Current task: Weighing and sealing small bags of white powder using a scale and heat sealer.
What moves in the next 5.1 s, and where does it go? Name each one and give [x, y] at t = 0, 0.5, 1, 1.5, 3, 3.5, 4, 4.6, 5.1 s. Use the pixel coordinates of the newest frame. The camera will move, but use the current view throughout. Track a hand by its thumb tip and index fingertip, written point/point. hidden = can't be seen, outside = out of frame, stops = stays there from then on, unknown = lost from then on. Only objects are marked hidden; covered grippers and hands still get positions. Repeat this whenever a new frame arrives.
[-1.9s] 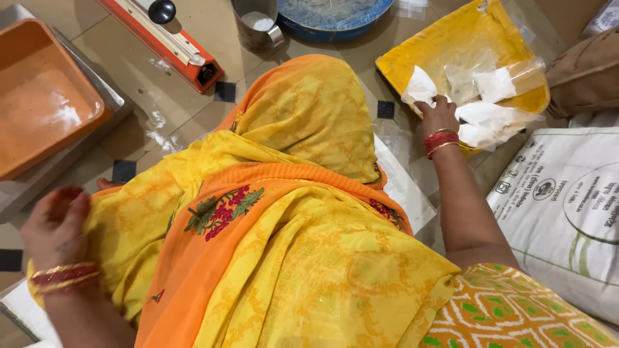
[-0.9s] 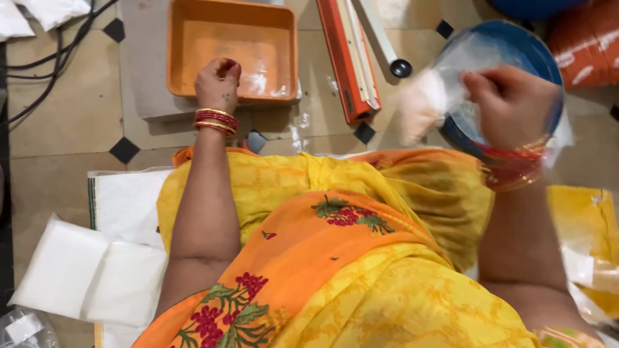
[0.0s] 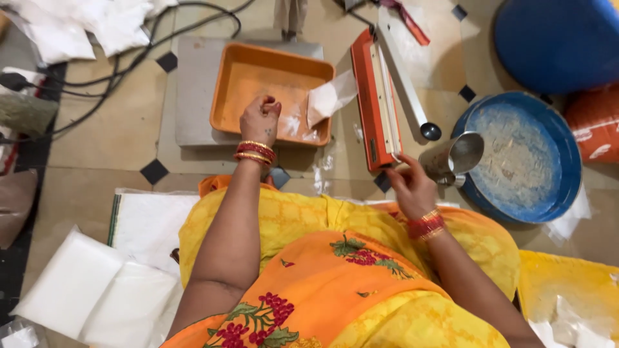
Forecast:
small clear bag of white powder: [327, 100] [327, 100] [327, 100] [356, 109] [466, 184] [467, 186] [442, 171] [347, 99] [350, 103]
left hand: [278, 104]/[272, 99] [275, 103]/[262, 93] [282, 107]/[267, 94] [304, 106]/[292, 93] [462, 177]/[454, 191] [460, 173]/[464, 183] [419, 148]/[437, 163] [307, 105]/[322, 117] [314, 106]/[321, 113]
right hand: [391, 172]/[398, 156] [485, 173]/[498, 167] [351, 139]/[368, 106] [359, 109]/[366, 118] [491, 156]/[492, 167] [497, 162]/[496, 174] [462, 165]/[466, 177] [355, 104]/[360, 114] [436, 189]/[441, 185]

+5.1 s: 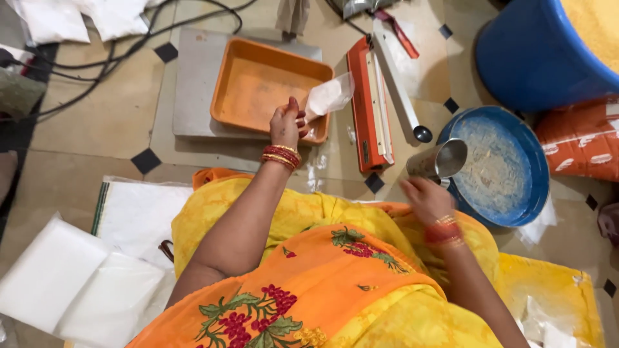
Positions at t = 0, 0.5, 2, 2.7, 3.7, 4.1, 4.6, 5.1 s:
small clear bag of white powder: [326, 98] [321, 87] [376, 158] [353, 167] [356, 131] [356, 130] [369, 121] [360, 129]
left hand: [290, 98]/[298, 107] [317, 122]/[313, 118] [366, 137]/[366, 138] [343, 148]/[341, 149] [351, 131]/[343, 128] [353, 130]/[342, 128] [354, 112]/[355, 118] [348, 126]/[348, 130]
right hand: [404, 184]/[409, 181] [456, 206]/[465, 201] [395, 160]/[392, 154] [363, 165]/[364, 164] [427, 112]/[421, 106] [387, 132]/[395, 122] [390, 126]/[391, 125] [391, 125]/[389, 125]

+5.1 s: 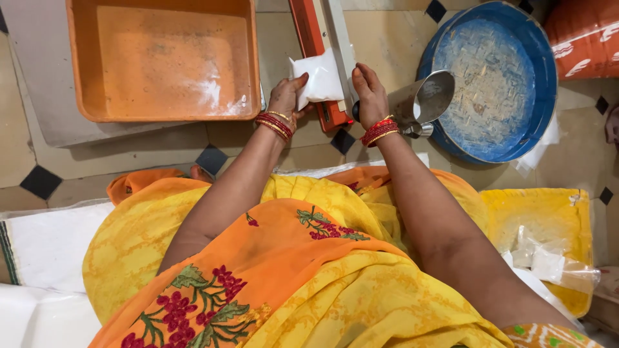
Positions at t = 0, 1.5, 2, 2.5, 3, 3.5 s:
small clear bag of white powder: [318, 78] [320, 80] [314, 109] [307, 109] [304, 119] [313, 123]
left hand: [304, 74]/[306, 79] [307, 88]/[294, 80] [306, 118]/[294, 123] [305, 112]/[300, 108] [302, 110]/[300, 109] [310, 117]/[305, 116]
right hand: [356, 70]/[358, 65] [316, 94]/[313, 91] [315, 123]/[314, 111] [315, 115]/[316, 98] [316, 111]/[310, 108] [324, 110]/[317, 110]

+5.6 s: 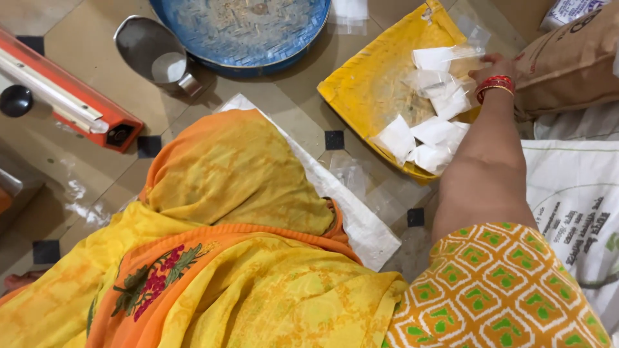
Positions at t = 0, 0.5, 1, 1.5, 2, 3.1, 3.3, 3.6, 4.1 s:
small clear bag of white powder: [438, 60] [449, 60] [363, 63] outside outside outside outside [6, 172] [23, 237]
right hand: [474, 73]/[485, 61] [482, 58]/[485, 53] [410, 33]/[419, 20] outside [28, 207]/[2, 190] [189, 218]/[190, 216] [187, 221]/[187, 219] [180, 231]/[178, 227] [72, 227]/[12, 209]

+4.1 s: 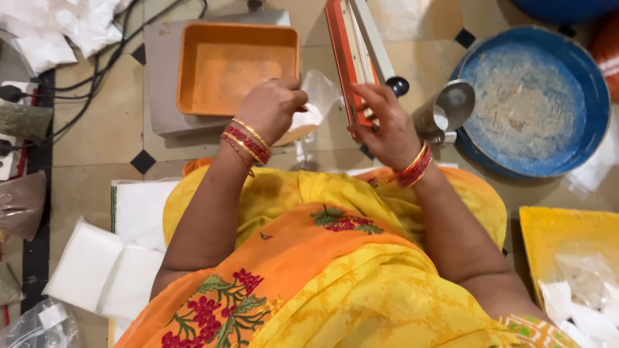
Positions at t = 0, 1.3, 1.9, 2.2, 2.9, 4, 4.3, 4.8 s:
small clear bag of white powder: [308, 110] [335, 145] [341, 116] [340, 113] [337, 109] [342, 106] stops
orange heat sealer with black-knobbed lever: [356, 60] [356, 60] [356, 60] [356, 60] [344, 81] [346, 80] [356, 64] [356, 64]
left hand: [301, 103]/[298, 105] [325, 135]/[326, 122] [333, 113]/[331, 119] [333, 110]/[328, 109] [334, 103]/[327, 104] [332, 102]/[330, 107] [336, 106]/[330, 104] [337, 103]/[321, 93]
right hand: [353, 127]/[350, 94] [349, 145]/[350, 125] [362, 107]/[366, 112] [380, 99]/[386, 91] [370, 98]/[380, 86] [392, 77]/[382, 83] [392, 92]/[379, 98] [346, 126]/[353, 120]

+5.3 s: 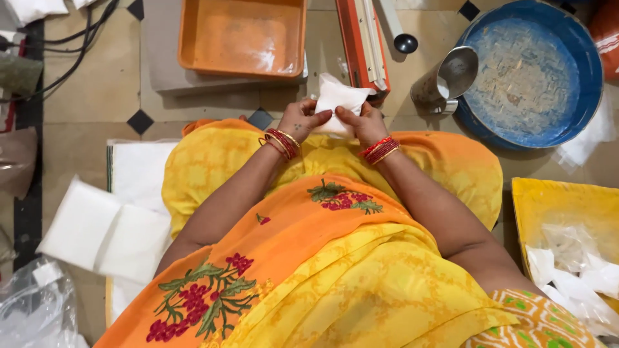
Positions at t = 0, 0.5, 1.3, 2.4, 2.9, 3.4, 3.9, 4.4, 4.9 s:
small clear bag of white powder: [339, 104] [335, 119] hidden hidden hidden hidden hidden hidden hidden
small clear bag of white powder: [602, 276] [602, 276] [602, 276] [600, 246] [454, 77] [303, 31] [303, 24] [303, 24] [297, 18]
left hand: [329, 113]/[327, 107] [334, 124]/[335, 124] [266, 58]/[259, 55] [231, 50]/[228, 51] [252, 43]/[251, 43] [257, 43]/[256, 42] [251, 38]/[252, 37] [248, 38]/[249, 38] [300, 48]/[292, 36]
right hand: [340, 108]/[341, 99] [341, 111]/[336, 113] [455, 182]/[480, 157] [585, 253]/[584, 252] [505, 78]/[505, 79] [334, 39]/[335, 41] [336, 141]/[337, 135] [293, 148]/[285, 145] [317, 156]/[316, 153]

